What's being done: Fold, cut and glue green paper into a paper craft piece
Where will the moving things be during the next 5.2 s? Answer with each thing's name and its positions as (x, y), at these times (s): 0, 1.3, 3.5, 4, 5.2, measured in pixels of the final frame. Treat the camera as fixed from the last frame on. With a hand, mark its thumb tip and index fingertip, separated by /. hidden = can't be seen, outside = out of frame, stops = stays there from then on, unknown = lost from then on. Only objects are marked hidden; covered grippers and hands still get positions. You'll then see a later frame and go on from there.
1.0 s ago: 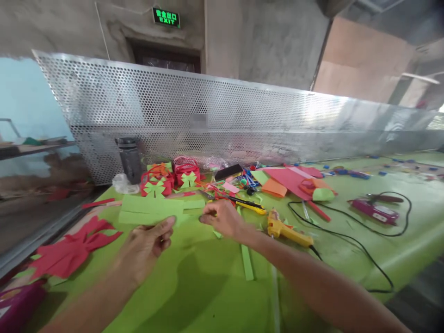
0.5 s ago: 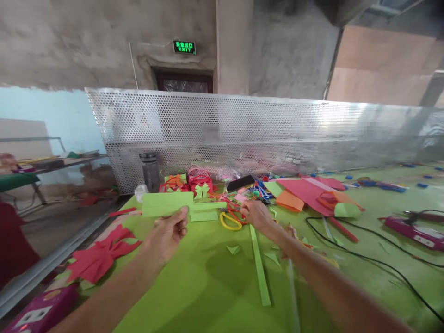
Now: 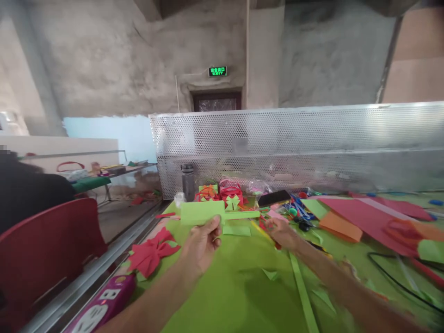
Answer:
folded green paper sheet: (203, 213) (217, 199) (226, 207) (240, 218) (249, 250)
scissors with yellow and red handles: (267, 229) (262, 251) hidden (256, 240) (256, 240)
left hand: (220, 217)/(218, 221) (239, 204)/(236, 204) (243, 215)/(240, 217) (252, 232)/(241, 235) (246, 251)/(255, 249)
right hand: (261, 226)/(261, 223) (250, 247)/(252, 245) unknown

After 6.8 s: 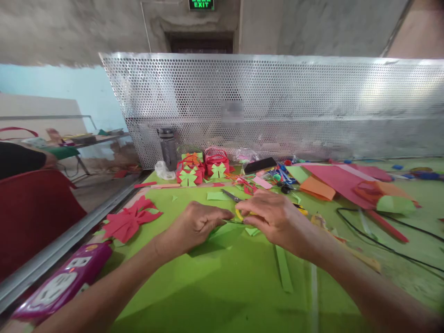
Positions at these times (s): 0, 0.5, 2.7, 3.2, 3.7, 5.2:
folded green paper sheet: (225, 230) (225, 231) (227, 223) (201, 221) (202, 228) (201, 239)
yellow hot glue gun: (336, 238) (336, 238) (328, 195) (252, 225) (242, 252) (242, 258)
left hand: (225, 219)/(239, 221) (226, 217)/(235, 220) (221, 210)/(233, 213) (193, 213)/(205, 214) (195, 217)/(208, 218) (196, 221)/(210, 220)
right hand: (243, 217)/(239, 218) (242, 218)/(237, 219) (317, 209)/(317, 198) (254, 235)/(248, 226) (246, 265)/(252, 263) (243, 267)/(259, 271)

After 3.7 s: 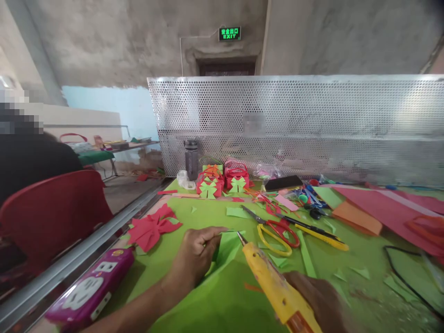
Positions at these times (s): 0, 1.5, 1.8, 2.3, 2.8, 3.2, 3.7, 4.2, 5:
folded green paper sheet: (228, 248) (227, 262) (226, 262) (226, 262) (228, 257) (235, 264) (235, 276) (234, 287) (233, 288)
yellow hot glue gun: (277, 289) (279, 298) (278, 298) (279, 294) (309, 248) (367, 279) (383, 301) stops
left hand: (220, 235)/(233, 237) (223, 240)/(236, 240) (221, 241)/(235, 242) (222, 240)/(235, 243) (222, 242)/(235, 242) (228, 248)/(242, 251) (229, 252)/(244, 254) (232, 257)/(250, 261) (234, 259)/(249, 262)
right hand: (279, 306)/(286, 305) (275, 308)/(296, 318) (275, 308)/(296, 321) (274, 305)/(295, 316) (326, 266)/(320, 234) (383, 289)/(376, 266) (254, 261)/(251, 244) (255, 261)/(253, 262) (260, 260)/(257, 268)

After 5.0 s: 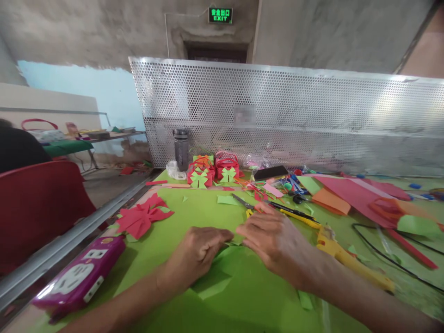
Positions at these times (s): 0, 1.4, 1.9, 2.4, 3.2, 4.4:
left hand: (224, 239)/(238, 240) (226, 239)/(236, 244) (224, 239)/(237, 243) (224, 240)/(238, 244) (224, 240)/(238, 244) (227, 241)/(239, 249)
right hand: (248, 237)/(245, 244) (244, 241)/(240, 247) (242, 238)/(240, 249) (243, 245)/(236, 254) (247, 243)/(234, 255) (243, 245)/(235, 255)

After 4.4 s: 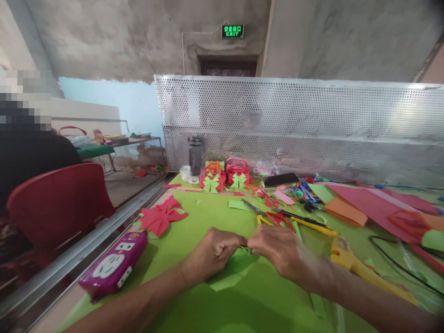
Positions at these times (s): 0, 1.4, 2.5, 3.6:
folded green paper sheet: (237, 265) (238, 265) (231, 254) (235, 259)
left hand: (241, 242)/(252, 251) (240, 243)/(245, 256) (235, 233)/(236, 248) (237, 237)/(245, 247)
right hand: (257, 246)/(249, 255) (256, 244)/(255, 255) (246, 233)/(243, 239) (244, 237)/(243, 243)

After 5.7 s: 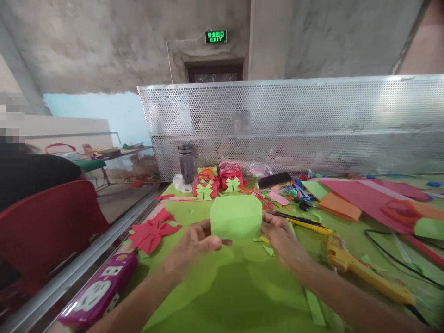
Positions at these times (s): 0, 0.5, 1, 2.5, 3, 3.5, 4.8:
folded green paper sheet: (236, 218) (230, 224) (229, 226) (221, 218) (231, 226) (229, 246) hidden
left hand: (223, 235)/(231, 226) (226, 231)/(227, 241) (215, 224)/(220, 234) (223, 230)/(232, 234) (219, 226)/(219, 229) (235, 252)/(234, 231) unknown

